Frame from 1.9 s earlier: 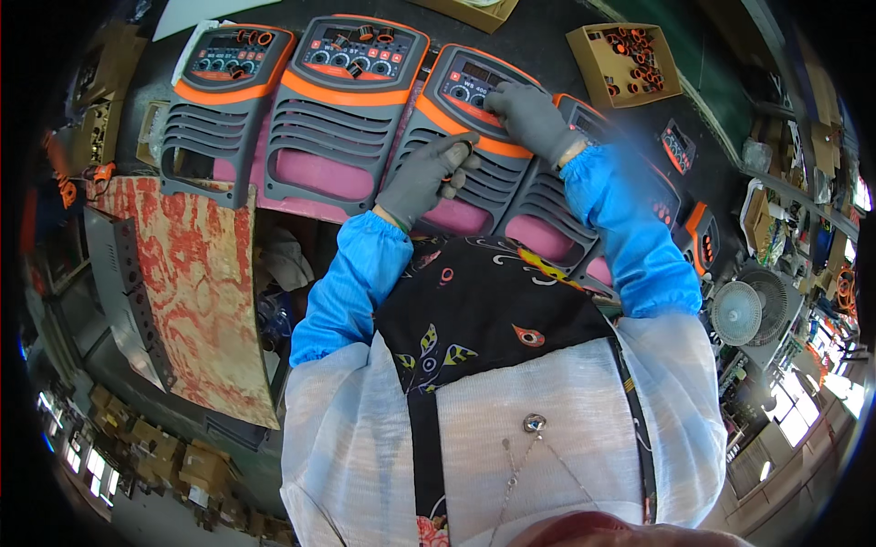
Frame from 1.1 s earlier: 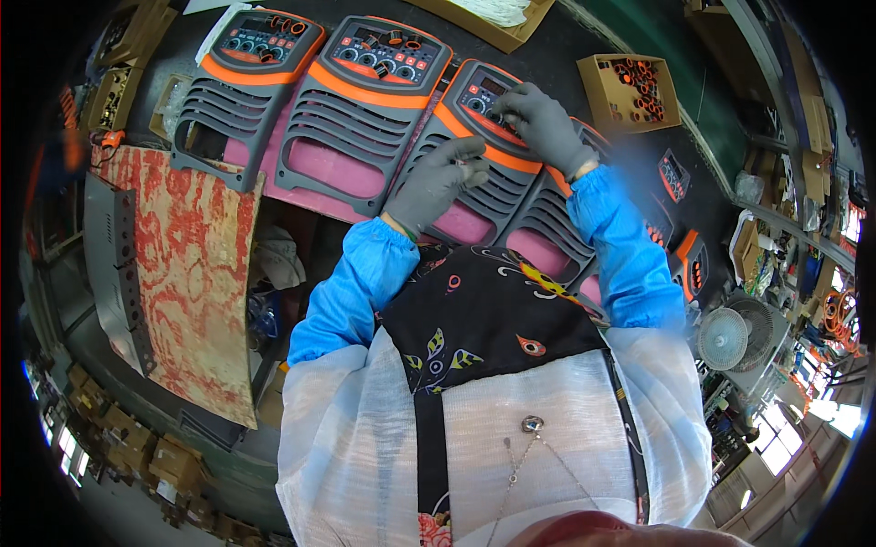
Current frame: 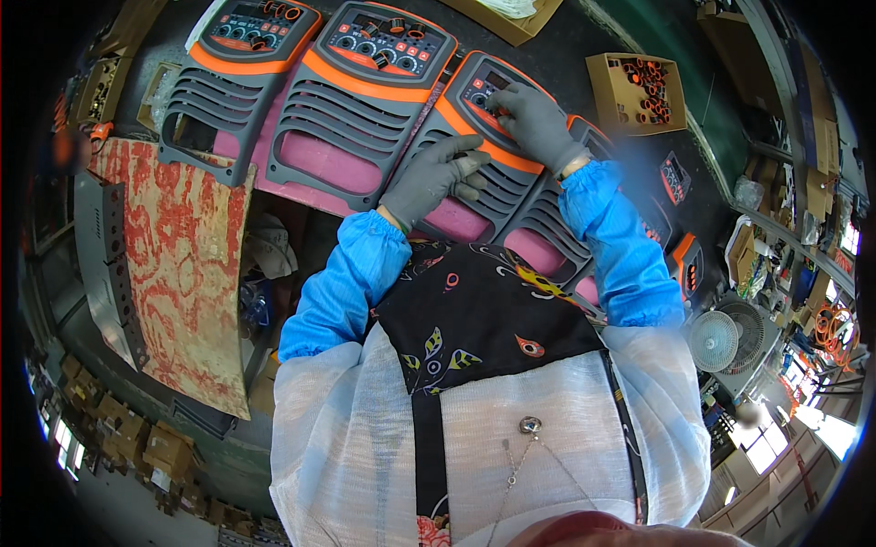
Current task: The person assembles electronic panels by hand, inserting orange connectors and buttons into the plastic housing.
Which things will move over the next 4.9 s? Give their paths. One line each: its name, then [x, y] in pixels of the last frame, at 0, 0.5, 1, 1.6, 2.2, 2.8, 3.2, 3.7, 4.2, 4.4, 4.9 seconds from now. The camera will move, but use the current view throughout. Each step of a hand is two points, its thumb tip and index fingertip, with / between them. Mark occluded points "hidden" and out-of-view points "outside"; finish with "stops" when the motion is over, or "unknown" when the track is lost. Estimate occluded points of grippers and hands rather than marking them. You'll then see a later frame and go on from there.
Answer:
orange and black knob: hidden [462, 158] [468, 129] [476, 97] [472, 99] hidden hidden hidden hidden hidden [483, 106]
left hand: [476, 160]/[479, 142] [475, 165]/[481, 141] [473, 168]/[482, 161] [468, 145]/[476, 140] [470, 149]/[478, 144] [470, 145]/[475, 138] [386, 64]/[366, 29] [419, 55]/[423, 19] [420, 62]/[428, 47] [419, 60]/[423, 47] [389, 27]/[384, 23]
right hand: [506, 121]/[493, 105] [499, 114]/[489, 107] [473, 182]/[457, 163] [490, 101]/[479, 96] [482, 101]/[473, 97] [473, 104]/[471, 100] [465, 61]/[453, 36] [435, 50]/[434, 36] [446, 69]/[454, 52] [438, 75]/[448, 68] [431, 115]/[436, 104]

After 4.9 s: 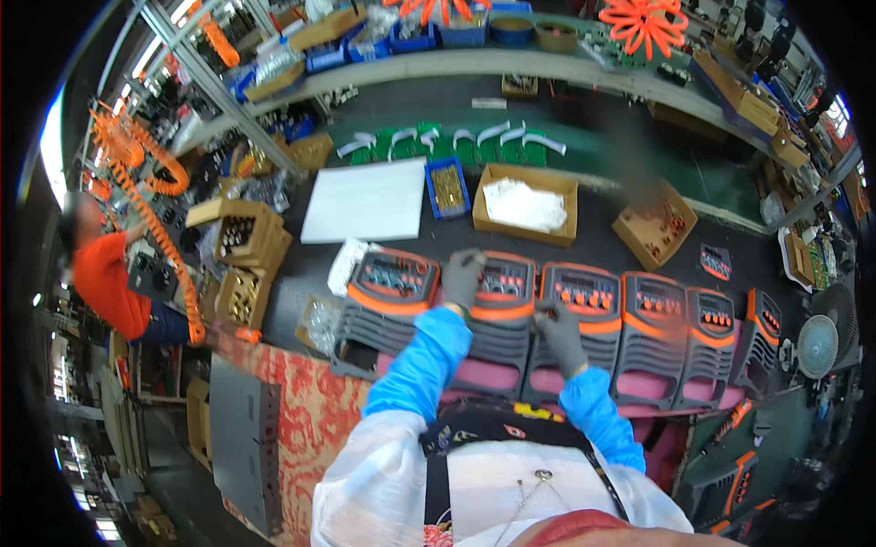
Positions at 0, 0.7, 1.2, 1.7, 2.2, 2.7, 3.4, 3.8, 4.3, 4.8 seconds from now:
orange and black knob: hidden hidden hidden [487, 303] [476, 295] [507, 267] [501, 280] [503, 281] hidden hidden
left hand: [485, 260]/[480, 258] [484, 298]/[488, 302] [485, 297]/[489, 303] [486, 308]/[489, 304] [473, 292]/[481, 300] [478, 314]/[487, 302] [479, 311]/[487, 302] [475, 313]/[486, 302] [471, 312]/[485, 301] [490, 323]/[491, 304]
right hand: [535, 315]/[536, 307] [524, 288]/[511, 277] [526, 289]/[514, 283] [524, 293]/[516, 289] [510, 285]/[497, 273] [513, 269]/[505, 259] [513, 285]/[501, 276] [514, 286]/[504, 278] [511, 289]/[504, 284] [498, 289]/[488, 277]

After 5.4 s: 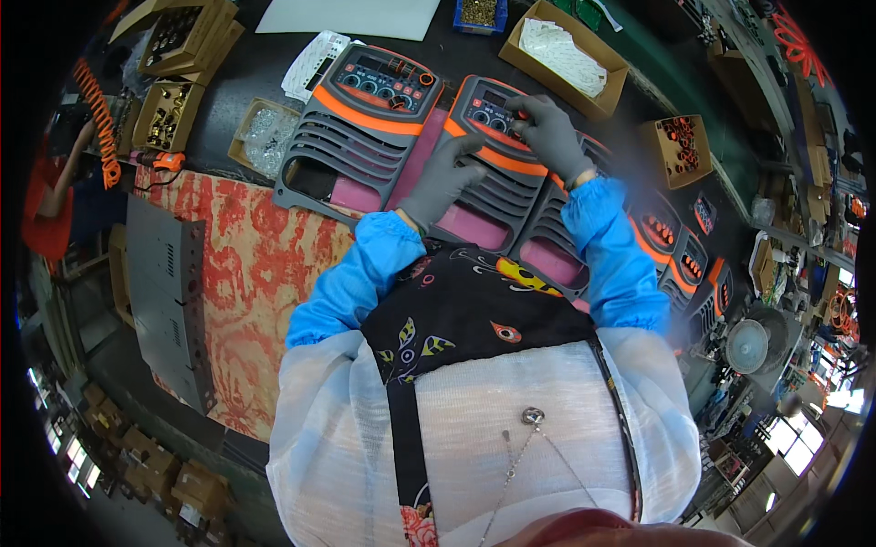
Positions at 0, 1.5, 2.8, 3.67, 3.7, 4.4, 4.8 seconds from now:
orange and black knob: hidden [475, 168] [477, 122] hidden hidden hidden hidden
left hand: [479, 171]/[480, 142] [478, 177]/[479, 150] [479, 162]/[479, 150] [403, 110]/[400, 87] [402, 110]/[399, 86] [416, 86]/[398, 68] [402, 65]/[394, 53]
right hand: [518, 122]/[509, 105] [498, 130]/[486, 114] [489, 128]/[481, 118] [434, 101]/[439, 82] [426, 100]/[433, 79] [455, 97]/[450, 85] [463, 114]/[454, 106]

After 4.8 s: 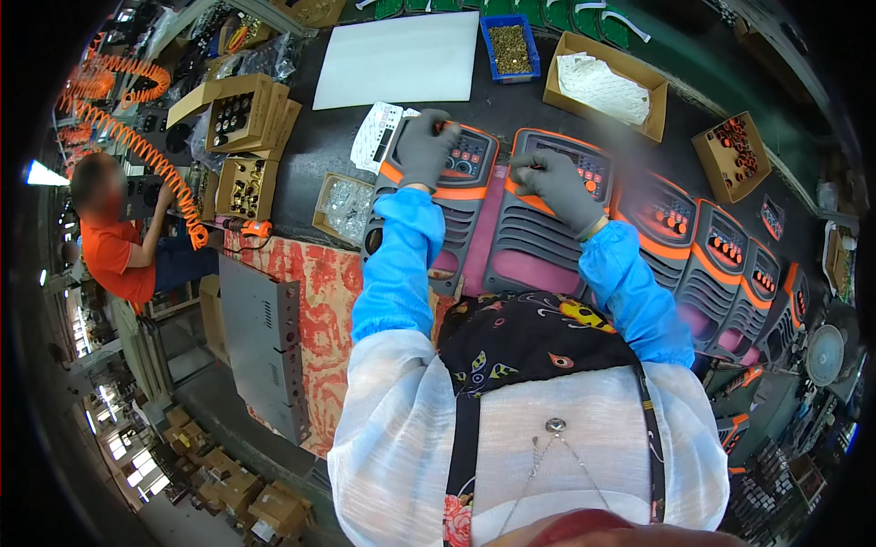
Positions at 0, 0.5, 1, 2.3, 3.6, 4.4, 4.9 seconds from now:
orange and black knob: hidden [490, 153] [470, 164] hidden hidden hidden hidden
orange and black knob: hidden hidden [417, 187] [415, 192] [450, 159] [448, 160] hidden
left hand: [457, 127]/[446, 116] [392, 182]/[398, 160] [400, 188]/[414, 169] [408, 205]/[425, 174] [430, 202]/[431, 186] [452, 197]/[450, 188] [450, 199]/[453, 190]
right hand: [520, 170]/[511, 162] [488, 156]/[482, 152] [478, 162]/[466, 151] [477, 171]/[471, 165] [463, 163]/[453, 156] stops

